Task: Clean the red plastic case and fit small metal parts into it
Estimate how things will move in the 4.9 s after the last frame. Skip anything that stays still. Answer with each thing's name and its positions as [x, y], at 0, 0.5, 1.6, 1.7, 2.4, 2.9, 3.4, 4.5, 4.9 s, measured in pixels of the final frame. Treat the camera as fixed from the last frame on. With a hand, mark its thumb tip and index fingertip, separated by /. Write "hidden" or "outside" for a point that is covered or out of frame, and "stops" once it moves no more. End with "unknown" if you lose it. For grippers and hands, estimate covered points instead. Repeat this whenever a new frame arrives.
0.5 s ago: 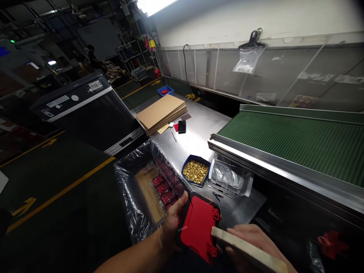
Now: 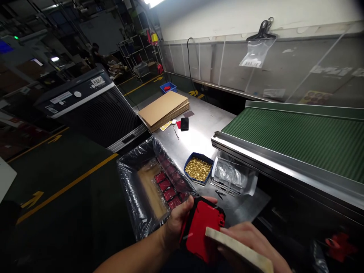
red and black plastic case: [202, 230] [203, 225] [203, 214] [207, 218] [217, 222] [221, 233] [231, 256] [178, 267] [170, 257]
beige half-round cleaning pad: hidden [229, 236] [232, 204] stops
small metal clippers: [220, 195] [220, 195] [220, 195] [220, 195] [220, 195] [220, 195] [220, 195] [218, 194] [209, 201]
left hand: [192, 195]/[215, 202] [193, 196]/[214, 202] [205, 244]/[186, 192] [184, 230]/[189, 194] [213, 248]/[219, 196] outside/[222, 197] outside/[228, 215] [173, 248]/[181, 243] [167, 230]/[172, 233]

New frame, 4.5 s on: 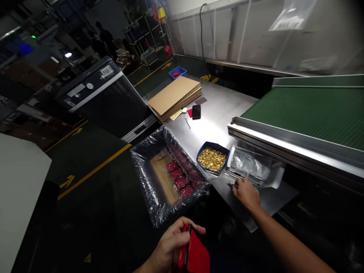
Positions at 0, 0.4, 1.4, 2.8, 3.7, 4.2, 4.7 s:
red and black plastic case: [193, 253] [185, 242] [199, 243] [205, 250] [204, 249] [205, 249] [202, 252]
small metal clippers: [233, 185] [222, 191] [202, 219] [212, 230] [204, 231] [211, 231] [205, 232]
left hand: [188, 234]/[196, 230] [181, 217]/[185, 220] [191, 193]/[218, 217] [192, 198]/[217, 216] [191, 201]/[217, 212] [192, 200]/[217, 214] [196, 202]/[221, 220]
right hand: [233, 186]/[234, 184] [221, 192]/[221, 190] [206, 225]/[200, 213] [218, 242]/[212, 232] [207, 239]/[202, 235] [214, 239]/[209, 233] [211, 240]/[205, 236]

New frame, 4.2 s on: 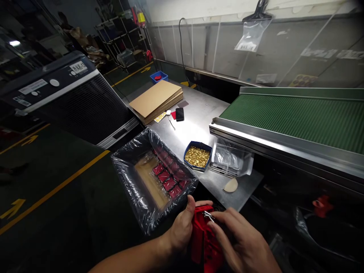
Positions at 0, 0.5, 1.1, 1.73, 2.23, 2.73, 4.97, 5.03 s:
red and black plastic case: [205, 238] [203, 241] [202, 243] [205, 243] [204, 242] [210, 229] [226, 214] [227, 215]
small metal clippers: [210, 218] [205, 220] [205, 221] [210, 216] [206, 219] hidden [247, 194] [248, 193]
left hand: [189, 194]/[211, 204] [192, 195]/[214, 209] [190, 195]/[221, 214] [193, 195]/[216, 227] [193, 194]/[213, 223] [186, 191]/[208, 203] [228, 241]/[213, 212] [231, 244]/[215, 213]
right hand: [213, 225]/[208, 220] [210, 226]/[204, 225] [214, 230]/[204, 214] [220, 226]/[210, 211] [218, 228]/[206, 213] unknown

